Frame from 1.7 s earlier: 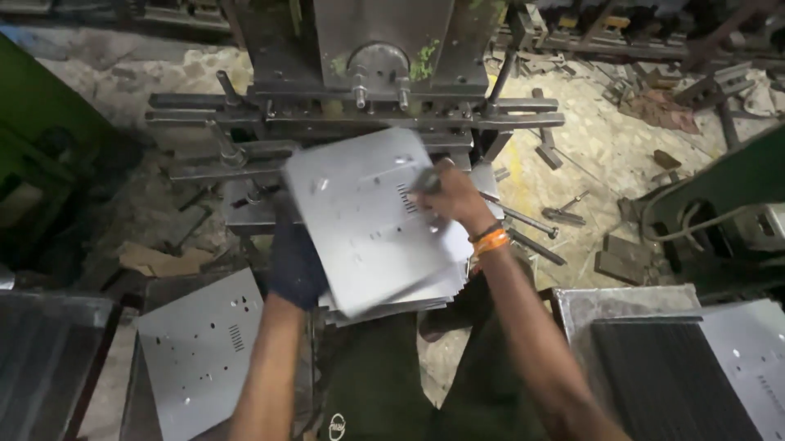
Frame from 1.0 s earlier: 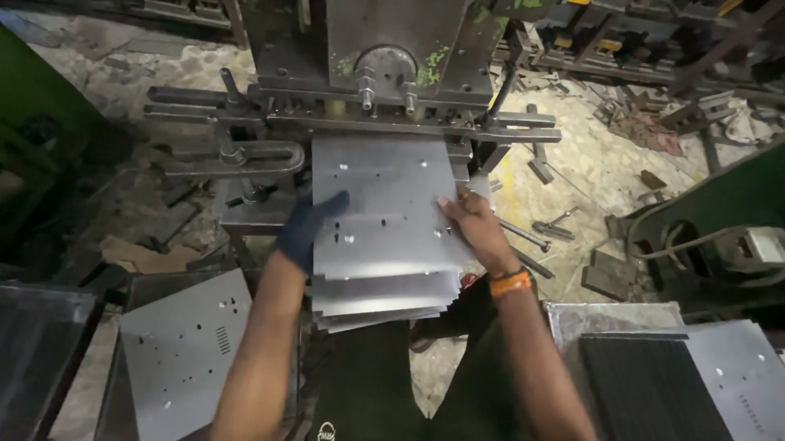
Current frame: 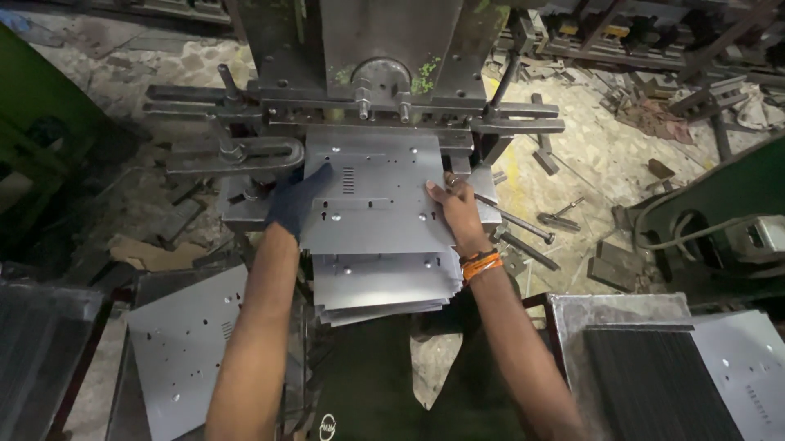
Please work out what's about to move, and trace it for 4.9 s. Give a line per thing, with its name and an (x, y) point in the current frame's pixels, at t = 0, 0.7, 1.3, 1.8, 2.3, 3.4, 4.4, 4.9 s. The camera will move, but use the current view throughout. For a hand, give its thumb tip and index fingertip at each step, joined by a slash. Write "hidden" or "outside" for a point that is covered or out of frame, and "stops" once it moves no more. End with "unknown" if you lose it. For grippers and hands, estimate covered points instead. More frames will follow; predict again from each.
perforated grey metal sheet: (374, 194) (368, 245) stops
perforated grey metal sheet: (190, 347) (209, 354) (201, 344) (179, 339) (362, 238) (378, 188) (389, 238) (374, 191)
left hand: (327, 170)/(325, 160) (179, 295)/(147, 301) (163, 345)/(156, 362) (135, 344)/(128, 360) (314, 255)/(324, 236) (323, 182)/(326, 176) (348, 245)/(356, 226) (321, 174)/(324, 165)
right hand: (430, 182)/(438, 177) (234, 342)/(232, 306) (235, 352)/(241, 336) (212, 328)/(223, 311) (426, 227)/(422, 217) (432, 176)/(440, 176) (407, 216)/(431, 182) (431, 178)/(431, 182)

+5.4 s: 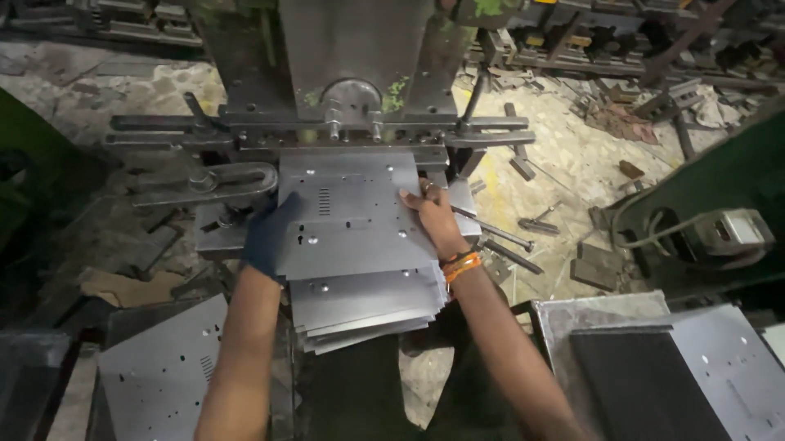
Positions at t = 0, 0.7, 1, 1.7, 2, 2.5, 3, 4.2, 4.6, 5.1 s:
perforated grey metal sheet: (353, 214) (334, 259) stops
perforated grey metal sheet: (166, 374) (166, 374) (183, 370) (191, 369) (188, 373) (175, 351) (348, 219) (347, 218) (341, 264) (356, 258)
left hand: (295, 199)/(301, 191) (182, 303)/(174, 297) (144, 390)/(104, 411) (158, 404)/(135, 417) (171, 413)/(144, 432) (146, 399)/(154, 375) (308, 222)/(311, 212) (295, 212)/(295, 205) (257, 239)/(298, 226) (311, 273)/(318, 253)
right hand: (403, 193)/(405, 189) (335, 246)/(333, 232) (236, 357)/(245, 338) (247, 369)/(251, 352) (233, 382)/(235, 362) (276, 371)/(269, 340) (409, 206)/(410, 218) (391, 201)/(403, 210) (368, 234)/(362, 191) (400, 219)/(427, 187)

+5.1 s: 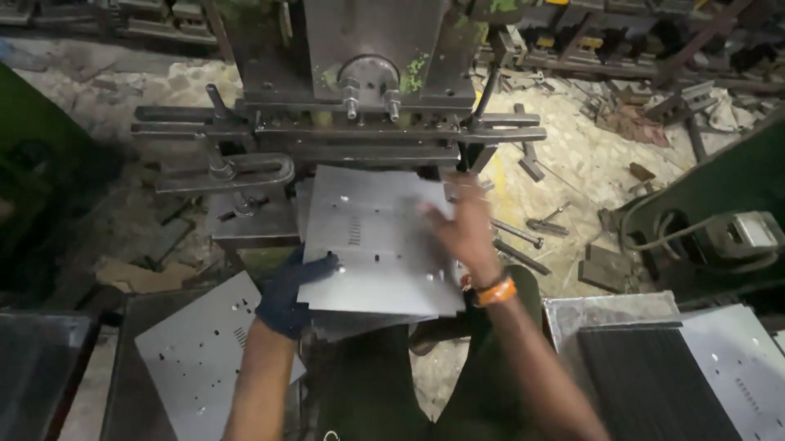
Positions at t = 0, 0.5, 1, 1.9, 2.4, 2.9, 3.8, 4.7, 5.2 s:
perforated grey metal sheet: (380, 241) (365, 206) (366, 204) (364, 280) stops
perforated grey metal sheet: (206, 353) (206, 353) (206, 353) (208, 366) (179, 356) (358, 238) (369, 202) (370, 271) (378, 211)
left hand: (332, 258)/(338, 240) (307, 204)/(314, 199) (303, 202)/(310, 195) (168, 388)/(139, 410) (149, 390)/(160, 398) (311, 250)/(308, 234) (319, 197)/(321, 195) (288, 222)/(316, 212) (334, 225)/(336, 205)
right hand: (419, 207)/(446, 177) (415, 189)/(430, 198) (413, 189)/(418, 188) (235, 365)/(240, 343) (214, 367)/(222, 347) (420, 234)/(417, 228) (424, 190)/(422, 191) (363, 231)/(348, 180) (440, 201)/(440, 198)

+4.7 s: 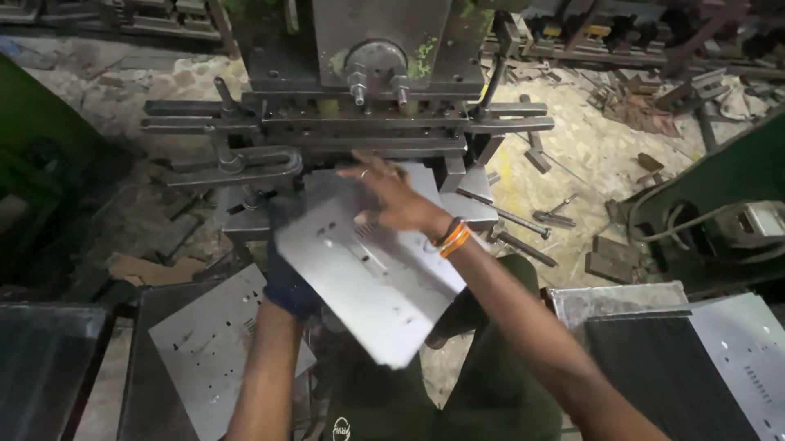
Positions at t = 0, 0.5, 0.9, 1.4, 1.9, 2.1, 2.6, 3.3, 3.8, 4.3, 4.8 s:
perforated grey metal sheet: (368, 263) (374, 204) (364, 201) (365, 201) (363, 243) stops
rust-stained perforated metal sheet: (215, 349) (215, 349) (215, 349) (215, 349) (215, 349) (212, 361) (205, 352) (317, 262) (374, 187) (375, 188) (365, 220)
left hand: (285, 216)/(313, 205) (330, 217)/(332, 198) (312, 186)/(321, 182) (309, 188)/(317, 185) (228, 260)/(222, 247) (187, 333)/(163, 327) (191, 384)/(168, 395) (271, 295)/(273, 279) (323, 185)/(326, 183) (316, 188)/(322, 188) (276, 206)/(321, 195)
right hand: (360, 224)/(343, 173) (437, 192)/(437, 190) (423, 178)/(425, 180) (419, 181)/(422, 188) (429, 207)/(434, 188) (257, 332)/(248, 316) (256, 349)/(272, 321) (382, 244)/(381, 230) (423, 168)/(427, 181) (420, 168)/(418, 173) (398, 189)/(418, 165)

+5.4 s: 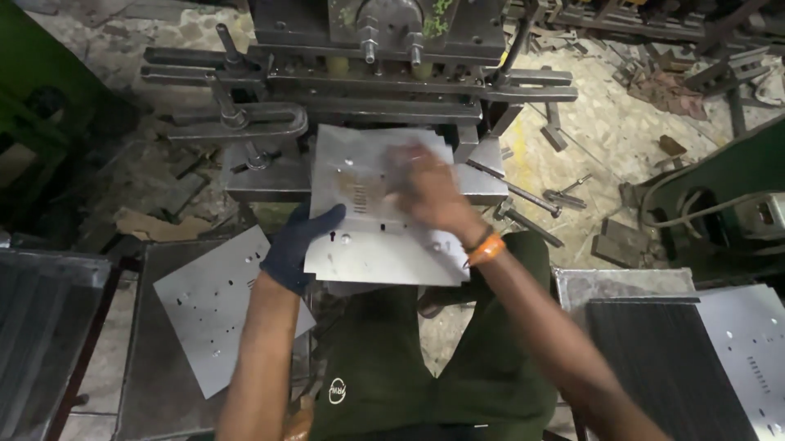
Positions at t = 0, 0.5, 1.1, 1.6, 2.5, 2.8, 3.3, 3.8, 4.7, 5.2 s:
rust-stained perforated metal sheet: (385, 205) (387, 168) (384, 166) (379, 163) (365, 225) stops
perforated grey metal sheet: (221, 306) (221, 306) (221, 306) (221, 306) (228, 306) (193, 311) (362, 234) (383, 156) (364, 202) (392, 216)
left hand: (340, 212)/(349, 195) (328, 153)/(339, 153) (323, 147)/(328, 139) (320, 147)/(322, 146) (200, 336)/(172, 346) (167, 344)/(182, 357) (307, 250)/(312, 233) (332, 143)/(338, 138) (280, 184)/(314, 167) (352, 226)/(363, 204)
right hand: (399, 201)/(397, 157) (441, 151)/(437, 152) (436, 146)/(437, 144) (432, 146)/(430, 141) (261, 300)/(267, 293) (230, 318)/(231, 299) (419, 218)/(420, 201) (437, 140)/(435, 140) (388, 171)/(382, 120) (425, 182)/(435, 143)

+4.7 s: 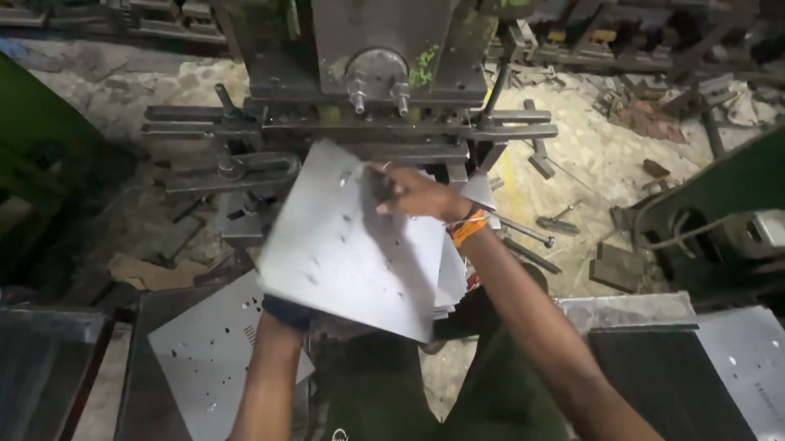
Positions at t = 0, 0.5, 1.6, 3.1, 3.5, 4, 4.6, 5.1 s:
perforated grey metal sheet: (356, 243) (383, 257) (369, 203) (373, 234) stops
perforated grey metal sheet: (215, 353) (215, 353) (215, 353) (203, 354) (208, 356) (199, 352) (185, 342) (361, 204)
left hand: (273, 229)/(307, 210) (344, 269)/(354, 247) (318, 181)/(320, 172) (171, 375)/(160, 389) (165, 379)/(160, 389) (176, 370)/(167, 382) (149, 380)/(147, 352) (326, 203)/(326, 195)
right hand: (378, 212)/(371, 164) (414, 223)/(422, 186) (425, 182)/(422, 171) (247, 358)/(256, 340) (211, 391)/(232, 352) (247, 354)/(257, 332) (279, 355)/(278, 334) (424, 188)/(430, 203)

